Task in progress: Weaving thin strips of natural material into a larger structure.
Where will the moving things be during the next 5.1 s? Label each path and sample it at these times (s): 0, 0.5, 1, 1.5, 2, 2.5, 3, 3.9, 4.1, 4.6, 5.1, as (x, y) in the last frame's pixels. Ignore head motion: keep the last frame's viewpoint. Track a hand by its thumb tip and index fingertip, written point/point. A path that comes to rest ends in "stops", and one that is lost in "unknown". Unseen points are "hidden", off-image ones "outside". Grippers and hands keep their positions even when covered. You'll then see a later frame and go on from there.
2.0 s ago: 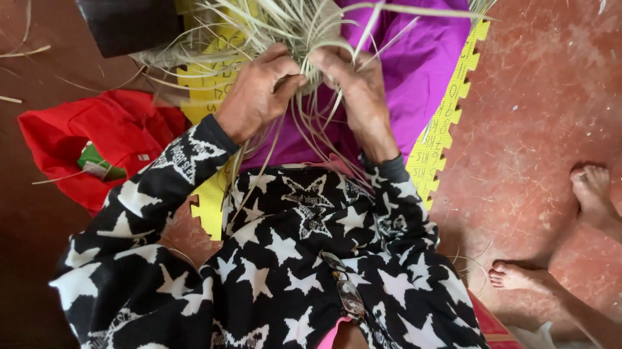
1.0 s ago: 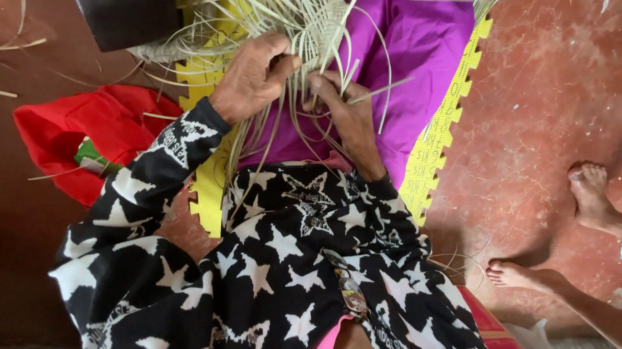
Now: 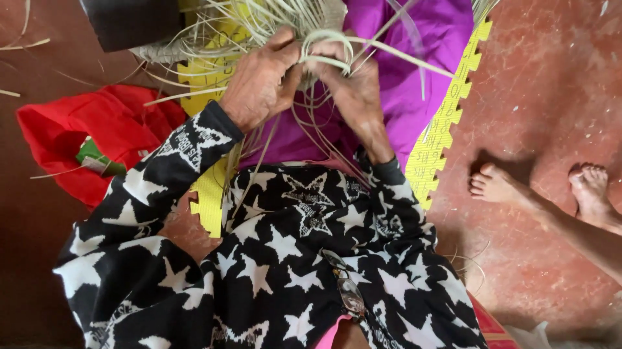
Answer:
left hand: (297, 66)/(306, 60) (308, 62)/(289, 76) (305, 68)/(297, 74) (305, 66)/(316, 56) (301, 60)/(298, 66) (301, 63)/(296, 84) (306, 62)/(306, 60) (303, 56)/(305, 63) (296, 63)/(295, 69) (311, 67)/(310, 63) (305, 68)/(311, 51)
right hand: (309, 66)/(314, 52) (317, 89)/(308, 85) (318, 85)/(316, 77) (320, 72)/(326, 53) (324, 94)/(318, 97) (312, 89)/(310, 84) (315, 56)/(318, 29) (350, 71)/(350, 58) (319, 81)/(341, 75) (326, 65)/(324, 56) (318, 58)/(319, 41)

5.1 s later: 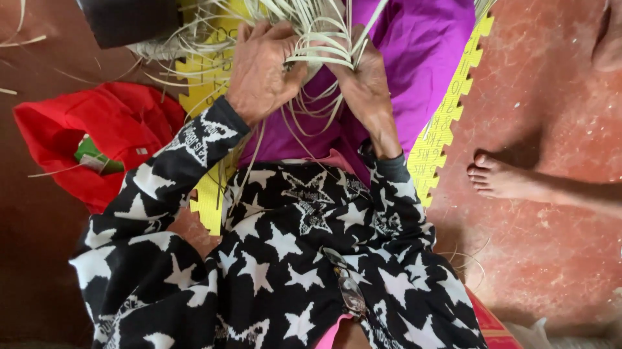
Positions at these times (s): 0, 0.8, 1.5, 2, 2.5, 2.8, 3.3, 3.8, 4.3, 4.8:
pale woven straw piece with loose strips: (313, 27) (314, 28) (328, 27) (326, 25) (321, 32) (324, 33) (319, 36) (322, 32) (325, 22) (319, 17)
left hand: (306, 63)/(311, 46) (311, 59)/(304, 54) (329, 56)/(313, 61) (329, 44)/(319, 40) unknown
right hand: (319, 54)/(320, 36) (332, 38)/(334, 27) (525, 187)/(621, 46) (300, 112)/(329, 64) (340, 109)/(334, 69) (338, 108)/(331, 71) (336, 108)/(327, 76) (325, 110)/(322, 80) (338, 57)/(332, 38) (322, 39)/(337, 16)

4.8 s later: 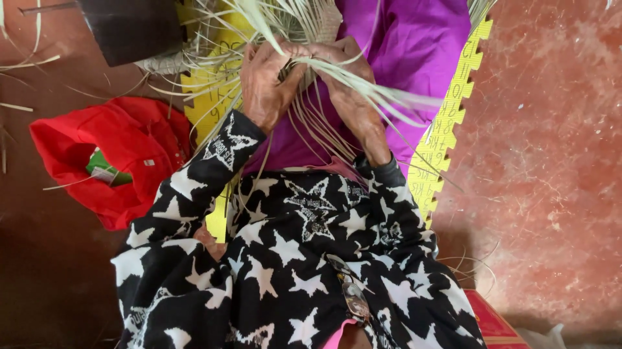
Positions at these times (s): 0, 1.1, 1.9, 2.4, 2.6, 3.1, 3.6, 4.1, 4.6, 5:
pale woven straw piece with loose strips: (311, 29) (304, 35) (294, 36) (294, 33) (291, 28) (296, 41) (299, 41) (295, 35) stops
left hand: (307, 58)/(304, 50) (315, 60)/(307, 67) (278, 65)/(259, 77) (275, 69)/(278, 82) (277, 73)/(285, 77) (277, 70)/(283, 77) (283, 67)/(280, 84) (291, 73)/(282, 81) (286, 81)/(288, 84) (287, 75)/(290, 82)
right hand: (315, 50)/(327, 28) (338, 38)/(334, 31) (300, 55)/(303, 58) (284, 62)/(280, 57) (278, 50)/(282, 63) (305, 90)/(298, 92) (293, 85)/(294, 90) (292, 63)/(290, 57) (290, 65)/(298, 68) (289, 68)/(289, 67)

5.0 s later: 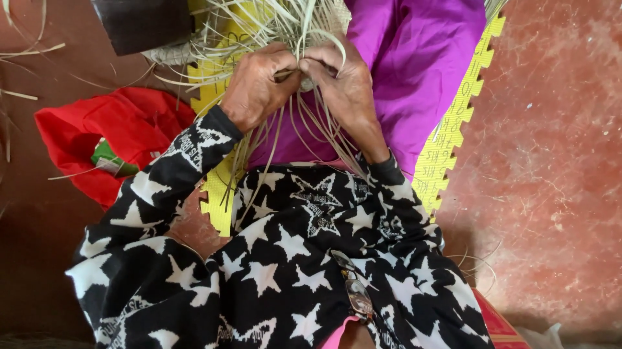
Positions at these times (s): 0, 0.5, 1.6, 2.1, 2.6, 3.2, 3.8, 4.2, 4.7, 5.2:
pale woven straw piece with loose strips: (311, 27) (315, 35) (315, 31) (318, 38) (316, 38) (319, 31) (321, 29) (328, 36) stops
left hand: (300, 70)/(303, 77) (294, 66)/(286, 82) (307, 68)/(299, 74) (308, 64)/(294, 76) (303, 64)/(289, 78) (311, 66)/(310, 65) (308, 68)/(313, 57) (315, 63)/(319, 62) (322, 67)/(330, 66) (323, 69)/(324, 59)
right hand: (303, 63)/(303, 62) (328, 81)/(321, 80) (308, 65)/(314, 52) (320, 96)/(324, 107) (314, 90)/(311, 88) (316, 67)/(315, 53) (312, 63)/(311, 46) (329, 98)/(333, 108) (321, 83)/(332, 79) (331, 81)/(327, 86)

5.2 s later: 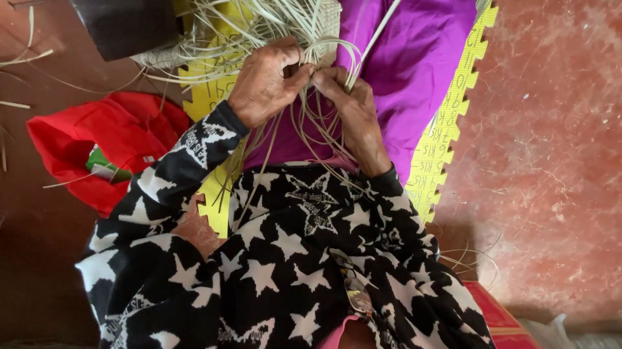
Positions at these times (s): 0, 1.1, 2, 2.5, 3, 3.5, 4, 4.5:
pale woven straw piece with loose strips: (313, 31) (309, 33) (302, 36) (297, 26) (304, 36) (305, 37) (305, 35) (300, 33)
left hand: (310, 67)/(311, 57) (298, 55)/(301, 59) (305, 69)/(308, 57) (303, 65)/(298, 65) (290, 64)/(289, 69) (298, 73)/(298, 59) (300, 67)/(304, 67) (311, 64)/(310, 50)
right hand: (317, 79)/(315, 84) (331, 74)/(329, 68) (310, 58)/(314, 35) (299, 53)/(303, 40) (322, 81)/(320, 78) (309, 88)/(310, 79) (305, 87)/(307, 74) (320, 43)/(329, 30)

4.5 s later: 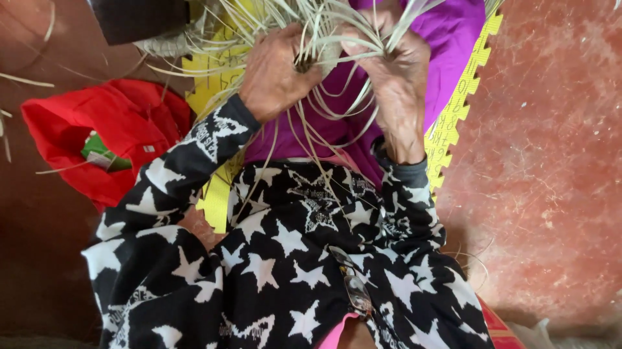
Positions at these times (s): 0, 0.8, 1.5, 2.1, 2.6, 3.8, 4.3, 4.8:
left hand: (325, 60)/(323, 47) (317, 61)/(322, 44) (319, 56)/(297, 70) (325, 48)/(298, 49) (316, 34)/(293, 41) (322, 55)/(318, 61) (319, 60)/(307, 64) (316, 57)/(304, 55)
right hand: (338, 39)/(349, 26) (326, 46)/(330, 27) (469, 64)/(432, 99) (319, 101)/(327, 77) (331, 108)/(329, 80) (318, 109)/(318, 83) (343, 68)/(330, 54) (396, 159)/(343, 60)

